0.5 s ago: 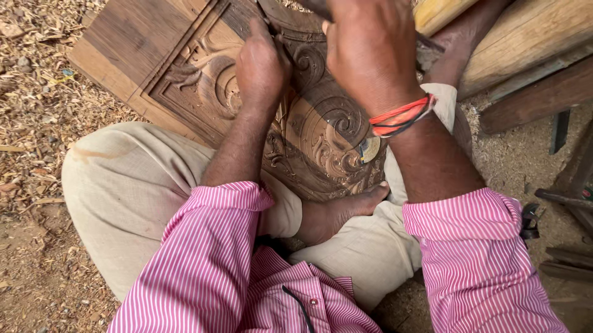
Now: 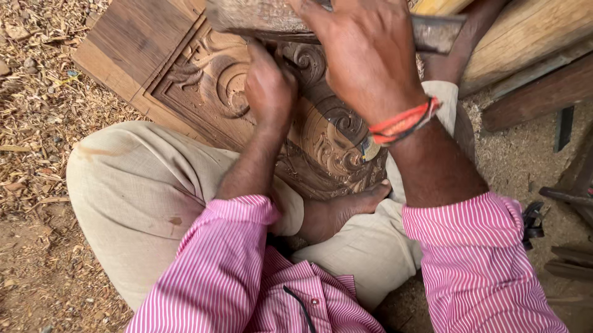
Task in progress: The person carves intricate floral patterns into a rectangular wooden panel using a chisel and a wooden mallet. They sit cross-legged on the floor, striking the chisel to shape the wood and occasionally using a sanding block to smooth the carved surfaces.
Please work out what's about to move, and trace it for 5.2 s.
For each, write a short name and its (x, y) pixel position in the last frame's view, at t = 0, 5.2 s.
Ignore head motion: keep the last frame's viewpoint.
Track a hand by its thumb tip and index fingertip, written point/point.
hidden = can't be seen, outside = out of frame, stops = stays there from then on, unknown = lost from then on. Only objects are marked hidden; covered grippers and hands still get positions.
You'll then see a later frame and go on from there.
thin metal chisel: (279, 54) (320, 73)
dark wooden bar mallet: (334, 22) (368, 98)
left hand: (276, 57)/(268, 49) (324, 62)/(320, 61)
right hand: (342, 30)/(308, 7) (337, 113)/(369, 108)

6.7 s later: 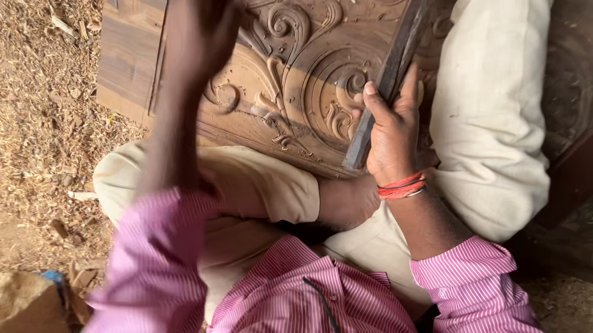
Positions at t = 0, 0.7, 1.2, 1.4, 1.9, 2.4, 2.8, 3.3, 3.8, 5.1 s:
thin metal chisel: hidden (270, 89) (262, 78) (209, 24) outside outside outside outside outside outside
dark wooden bar mallet: (389, 76) (355, 93) (306, 100) (306, 100) (318, 62) outside outside outside outside outside
right hand: (369, 86)/(408, 55) (343, 122)/(401, 66) (306, 130)/(304, 122) (337, 113)/(341, 100) (354, 103)/(369, 79) (393, 8)/outside outside outside outside outside

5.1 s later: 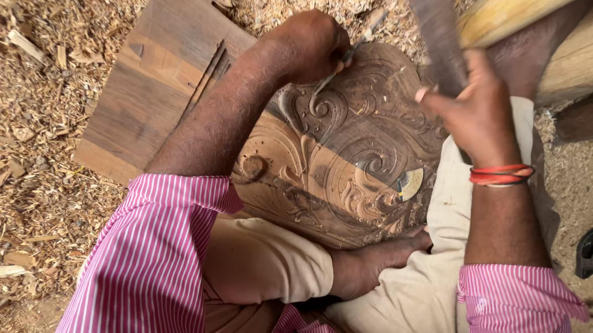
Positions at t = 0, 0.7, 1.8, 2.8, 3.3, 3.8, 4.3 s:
thin metal chisel: (347, 57) (345, 46) (327, 54) (266, 151) (260, 164) (239, 153) (277, 153)
dark wooden bar mallet: (447, 60) (487, 60) (469, 50) (445, 238) (417, 225) (406, 213) (402, 211)
left hand: (341, 61)/(347, 58) (339, 50)/(340, 49) (323, 57)/(313, 60) (271, 154)/(271, 149) (265, 166)/(263, 162) (257, 155)/(249, 144) (280, 158)/(273, 152)
right hand: (424, 91)/(443, 61) (431, 76)/(449, 38) (419, 91)/(453, 27) (388, 195)/(386, 189) (371, 194)/(372, 188) (366, 186)/(391, 162) (360, 181)/(385, 161)

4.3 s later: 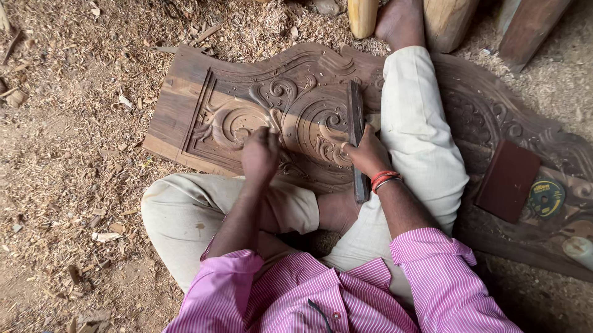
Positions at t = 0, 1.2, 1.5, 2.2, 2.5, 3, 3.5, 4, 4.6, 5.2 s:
thin metal chisel: (272, 130) (259, 138) (283, 145) (278, 136) (280, 136) (286, 143) (285, 140) (283, 134) (282, 135) (282, 140)
dark wooden bar mallet: (358, 139) (359, 137) (357, 137) (358, 136) (342, 122) (293, 128) (284, 129) stops
left hand: (273, 131)/(272, 132) (263, 139)/(262, 134) (283, 143)/(279, 139) (281, 140)/(275, 137) (283, 141)/(278, 137) (282, 147)/(276, 141) (282, 149)/(278, 145) (289, 150)/(280, 146) (288, 153)/(281, 147) (293, 156)/(279, 148)
right hand: (344, 144)/(364, 128) (347, 148)/(354, 127) (349, 148)/(355, 125) (351, 140)/(354, 131) (335, 144)/(347, 106) (305, 145)/(285, 109) (295, 144)/(273, 111) (290, 135)/(275, 110) (289, 135)/(273, 109) (291, 139)/(273, 114)

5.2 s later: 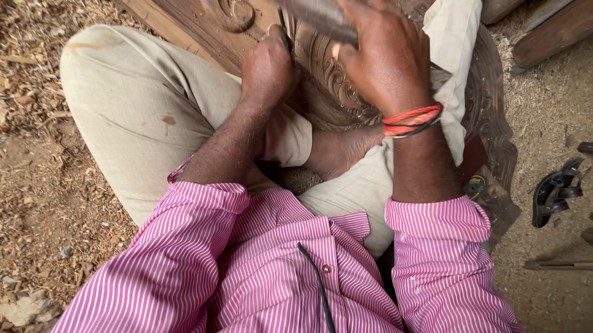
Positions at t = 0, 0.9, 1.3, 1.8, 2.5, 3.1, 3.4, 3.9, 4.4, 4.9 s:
thin metal chisel: (284, 30) (287, 24) (290, 23) (291, 38) outside outside outside outside outside outside
dark wooden bar mallet: (341, 24) (371, 48) (382, 43) (392, 43) (435, 30) (425, 15) (402, 23) stops
yellowish sanding disc piece: (396, 72) (396, 72) (396, 72) (396, 72) (396, 72) (387, 82) (382, 87) (375, 95) (325, 38) (323, 18)
left hand: (289, 62)/(277, 39) (287, 44)/(278, 31) (285, 51)/(281, 36) (299, 49)/(285, 41) (250, 6)/outside (246, 16)/outside (244, 8)/outside outside outside outside
right hand: (338, 50)/outside (357, 74)/(380, 25) (360, 59)/(393, 3) (374, 73)/(393, 35) (406, 52)/(428, 23) (404, 37)/(435, 17) (395, 49)/(412, 35) (378, 96)/(379, 92) (319, 41)/(325, 29) (310, 17)/(326, 9)

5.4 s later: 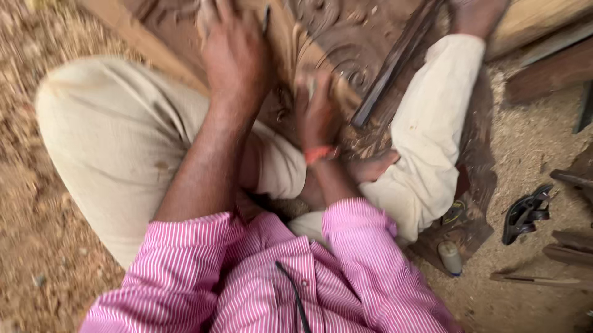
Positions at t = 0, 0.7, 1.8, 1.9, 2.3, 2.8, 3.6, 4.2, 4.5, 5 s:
thin metal chisel: (266, 22) (268, 29) (267, 19) (261, 29) (263, 33) (261, 35) (257, 27) stops
yellowish sanding disc piece: (310, 87) (311, 76) (306, 49) (298, 78) (298, 86) (295, 82) (302, 107) (309, 100) (311, 97) (296, 90)
left hand: (255, 44)/(242, 16) (252, 53)/(245, 33) (247, 69)/(251, 15) (245, 70)/(253, 14) (249, 76)/(257, 14) (247, 84)/(253, 19) (249, 84)/(252, 15) (256, 84)/(248, 10) (257, 86)/(250, 11) (253, 78)/(248, 11)
right hand: (302, 84)/(316, 77) (302, 90)/(321, 77) (300, 72)/(315, 58) (299, 78)/(314, 68) (296, 90)/(311, 82) (294, 88)/(307, 83) (290, 113)/(302, 107) (303, 114)/(309, 93) (311, 98)/(322, 92) (296, 88)/(305, 78)

